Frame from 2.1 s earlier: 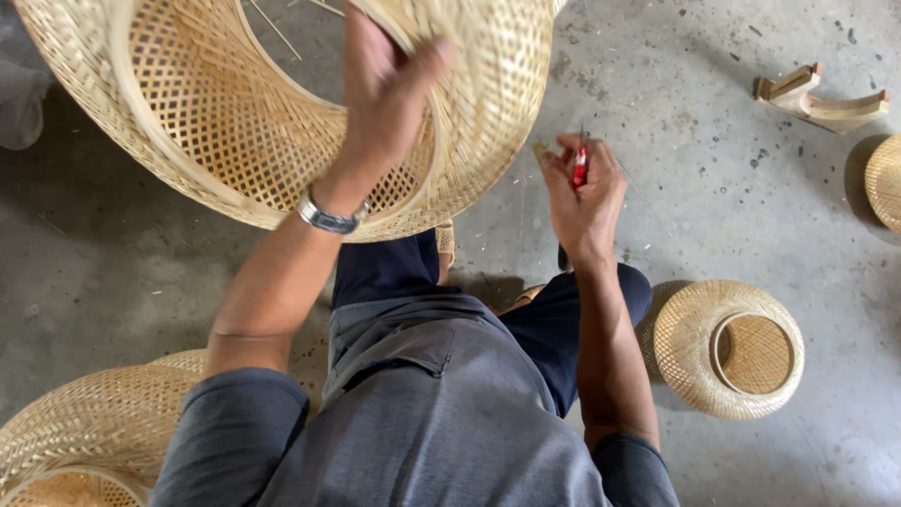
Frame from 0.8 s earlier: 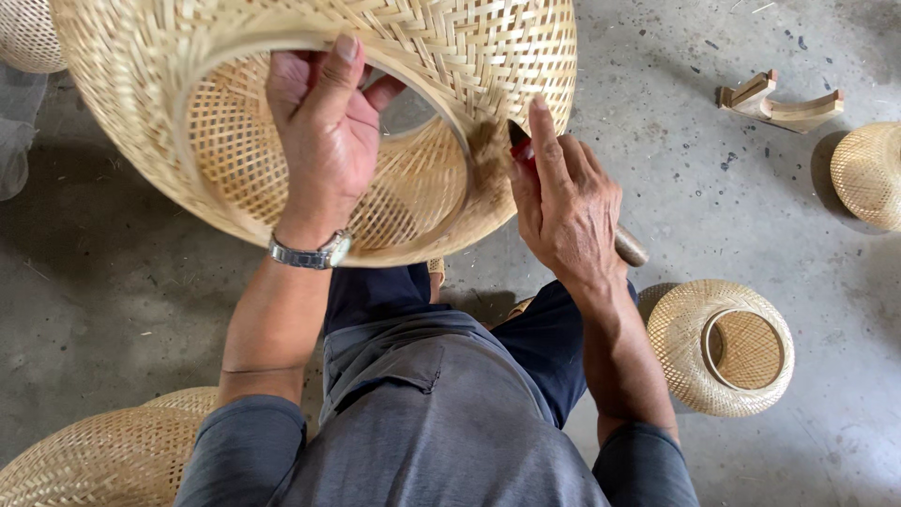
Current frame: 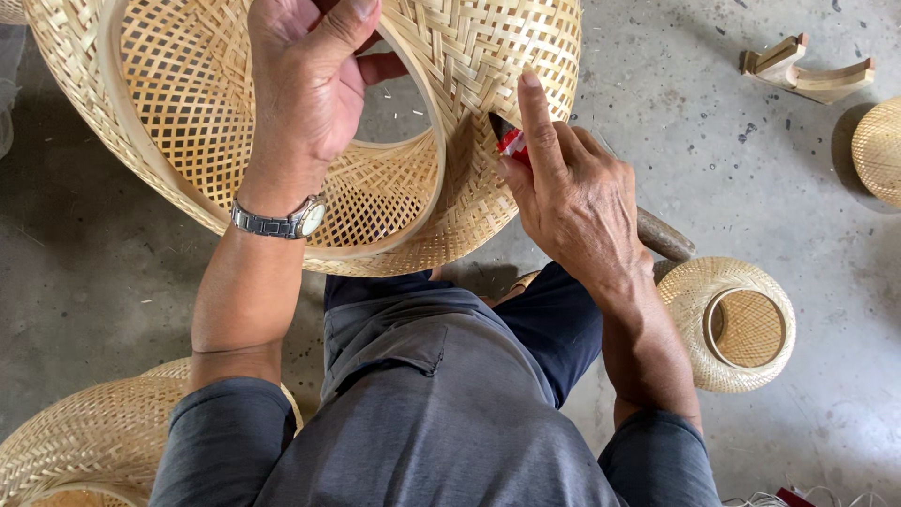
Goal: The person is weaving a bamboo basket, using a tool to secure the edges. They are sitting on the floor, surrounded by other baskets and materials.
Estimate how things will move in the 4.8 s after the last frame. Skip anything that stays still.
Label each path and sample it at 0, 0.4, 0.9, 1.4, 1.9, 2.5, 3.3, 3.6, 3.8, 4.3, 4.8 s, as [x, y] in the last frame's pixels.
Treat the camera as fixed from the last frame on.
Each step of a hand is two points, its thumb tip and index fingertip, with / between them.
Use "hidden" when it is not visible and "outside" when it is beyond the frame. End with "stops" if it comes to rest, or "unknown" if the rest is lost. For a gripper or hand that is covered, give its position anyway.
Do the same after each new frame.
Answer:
large woven bamboo basket: [303, 92] [302, 100] [318, 100] [317, 97] [315, 97] [309, 102] [265, 102] [256, 108] stops
knife with red-taped blade and wooden handle: [535, 158] [545, 161] [576, 161] [557, 167] [540, 174] [620, 117] [482, 161] [470, 150] [471, 144] [471, 148] [478, 159]
left hand: [361, 2]/outside [361, 3]/outside [373, 4]/outside [377, 4]/outside [391, 18]/outside [380, 14]/outside [392, 39]/[394, 4] [400, 54]/[400, 21] [409, 54]/[408, 27] [414, 54]/[413, 29] [384, 48]/[378, 7]
right hand: [497, 165]/[535, 76] [500, 161]/[486, 106] [533, 129]/[529, 85] [529, 158]/[552, 86] [495, 171]/[492, 109] [609, 114]/[628, 75] [474, 159]/[507, 96] [459, 146]/[505, 82] [455, 140]/[493, 73] [454, 130]/[470, 79] [468, 149]/[492, 91]

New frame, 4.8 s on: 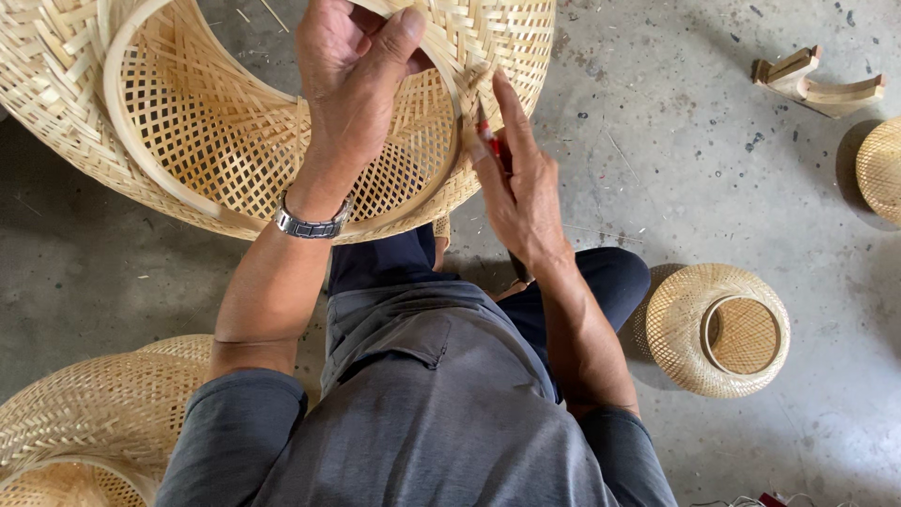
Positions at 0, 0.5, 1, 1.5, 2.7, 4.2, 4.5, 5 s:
large woven bamboo basket: [268, 85] [271, 84] [269, 81] [272, 80] [260, 82] hidden [320, 68] [282, 65]
knife with red-taped blade and wooden handle: [494, 148] [482, 134] [483, 143] [494, 140] [548, 114] [561, 184] [533, 186] [556, 206]
left hand: [407, 27]/outside [417, 33]/outside [419, 33]/outside [425, 37]/outside [419, 42]/[415, 12] unknown
right hand: [485, 137]/[513, 78] [471, 130]/[517, 64] [470, 135]/[488, 87] [478, 131]/[510, 67] [532, 101]/[560, 67] [528, 164]/[578, 113] [485, 176]/[561, 118] [512, 185]/[553, 153]

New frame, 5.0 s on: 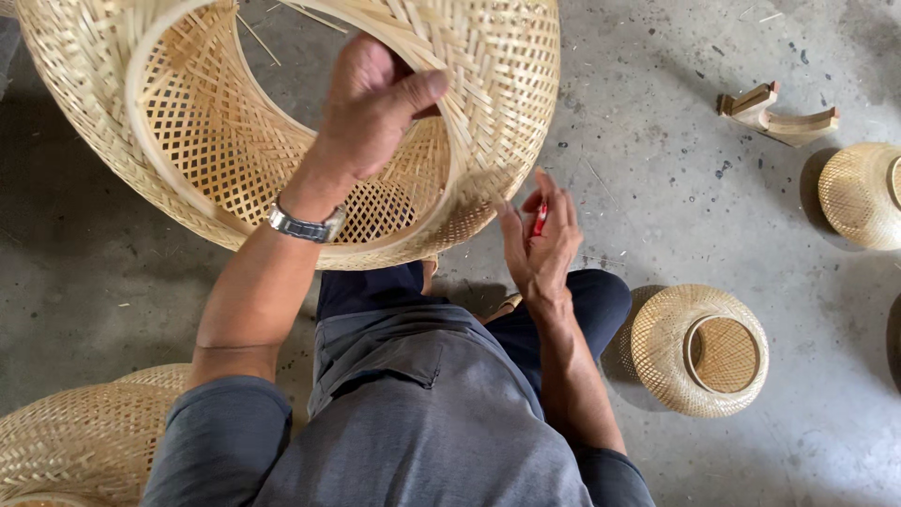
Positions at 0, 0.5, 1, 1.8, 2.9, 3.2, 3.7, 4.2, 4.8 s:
large woven bamboo basket: [289, 99] [329, 100] [341, 97] [291, 98] [300, 78] [306, 75] [313, 79] [329, 76] [366, 76]
knife with red-taped blade and wooden handle: [539, 223] [507, 213] [503, 236] [512, 215] [571, 164] [571, 160] [564, 130] [619, 120] [595, 156]
left hand: [446, 85]/[454, 59] [431, 110]/[438, 65] [367, 11]/outside [352, 30]/[364, 19] [379, 85]/[382, 49] [383, 104]/[365, 58] [404, 119]/[366, 56] [390, 119]/[396, 81] outside
right hand: [497, 204]/[534, 174] [486, 190]/[507, 174] [472, 224]/[501, 202] [480, 201]/[516, 150] [540, 138]/[581, 88] [516, 125]/[532, 98] [492, 116]/[504, 80] [548, 100]/[577, 46] [542, 139]/[579, 84]

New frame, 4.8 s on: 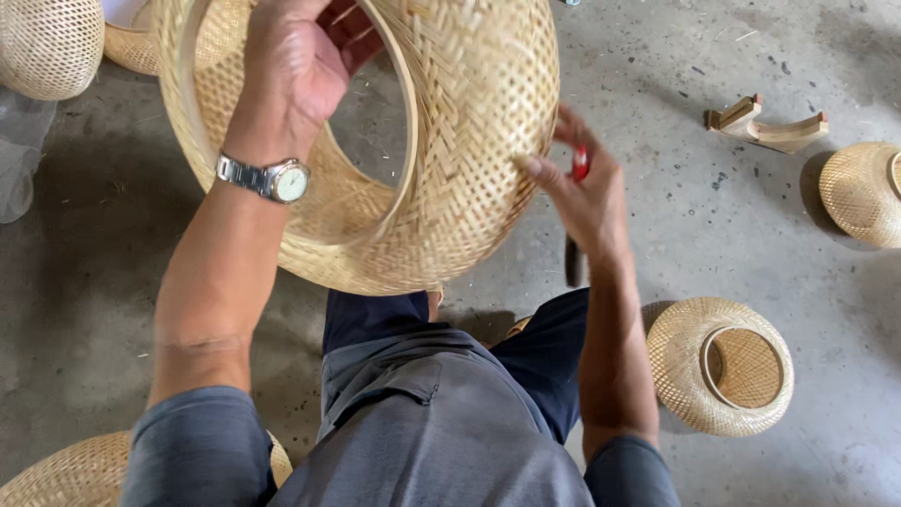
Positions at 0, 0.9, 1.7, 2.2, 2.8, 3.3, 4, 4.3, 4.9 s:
large woven bamboo basket: [359, 113] [333, 99] [317, 117] [307, 123] [329, 119] [327, 110] [355, 116] [363, 116] [320, 112]
knife with red-taped blade and wooden handle: [579, 175] [493, 198] [475, 224] [465, 233] [559, 213] [560, 213] [524, 197] [523, 209] [503, 230]
left hand: outside [433, 123]/[452, 104] [344, 46]/[354, 31] [316, 62]/[305, 25] [339, 78]/[351, 69] [356, 16]/outside [344, 113]/[349, 71] [372, 42]/[386, 29] [369, 66]/[388, 54]
right hand: [526, 161]/[559, 109] [475, 176]/[495, 185] [452, 204]/[473, 210] [437, 216]/[462, 216] [503, 211]/[571, 144] [524, 184]/[548, 170] [501, 169]/[524, 184] [494, 190]/[521, 202] [465, 219]/[537, 166]

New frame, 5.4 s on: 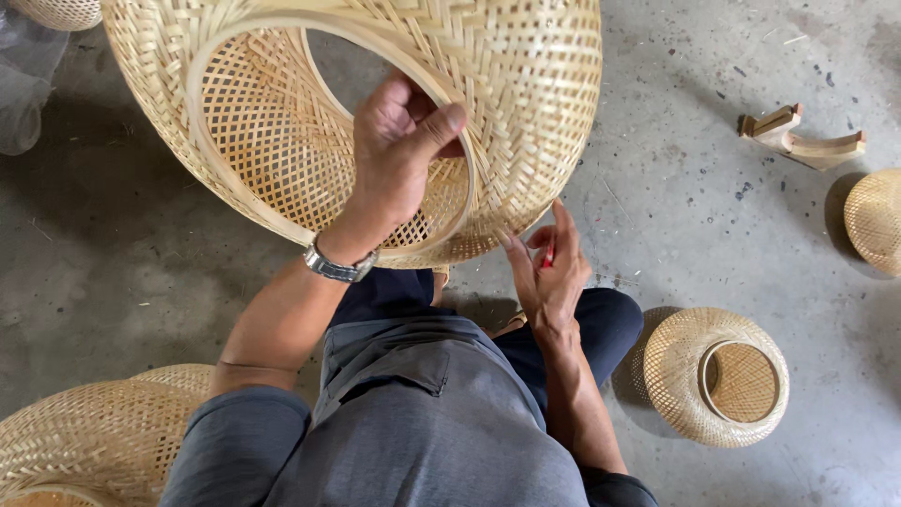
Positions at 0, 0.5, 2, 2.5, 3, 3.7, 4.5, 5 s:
large woven bamboo basket: [352, 93] [392, 84] [500, 112] [444, 83] [433, 83] [362, 94] [348, 99] [346, 98]
knife with red-taped blade and wooden handle: [546, 258] [518, 241] [585, 214] [622, 255] [623, 249] [581, 216] [564, 218] [587, 176]
left hand: [458, 116]/[459, 95] [508, 155]/[522, 140] [472, 58]/[488, 62] [521, 56]/[529, 43] [515, 97]/[519, 82] [528, 141]/[510, 86] [526, 147]/[523, 123] [521, 138]/[506, 90]
right hand: [505, 237]/[560, 198] [501, 218]/[525, 216] [576, 185]/[592, 187] [599, 228]/[620, 216] [598, 207]/[638, 171] [536, 178]/[584, 114] [544, 187]/[560, 126] [553, 182]/[582, 98]

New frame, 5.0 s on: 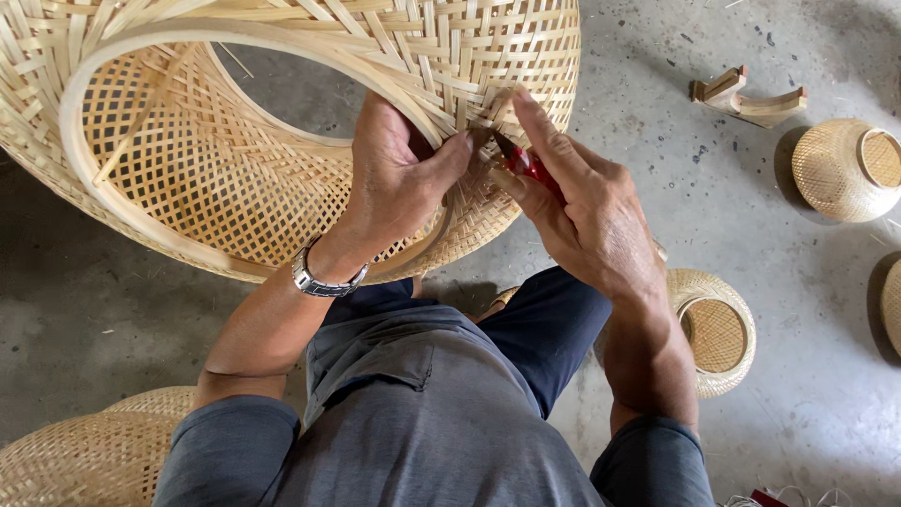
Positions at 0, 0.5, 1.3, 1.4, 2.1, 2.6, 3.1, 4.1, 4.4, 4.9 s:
large woven bamboo basket: [279, 107] [275, 111] [281, 125] [296, 128] [265, 127] [253, 127] [275, 126] [307, 92] [319, 103] [332, 108]
knife with red-taped blade and wooden handle: [535, 172] [525, 167] [524, 177] [530, 177] [521, 177] [494, 155] [572, 115] [490, 176] [471, 207] [492, 180]
left hand: [467, 137]/[447, 89] [465, 133]/[447, 82] [459, 116]/[434, 65] [468, 115]/[443, 71] [452, 119]/[430, 81] [439, 123]/[428, 78] [459, 147]/[458, 128] [378, 187]/[418, 112] [372, 111]/[379, 123] [392, 106]/[398, 92]
right hand: [503, 179]/[522, 93] [500, 167]/[494, 103] [498, 154]/[478, 104] [507, 143]/[486, 105] [490, 184]/[518, 110] [474, 162]/[482, 98] [558, 104]/[575, 51] [460, 175]/[469, 150] [452, 200]/[459, 179] [448, 186]/[501, 99]

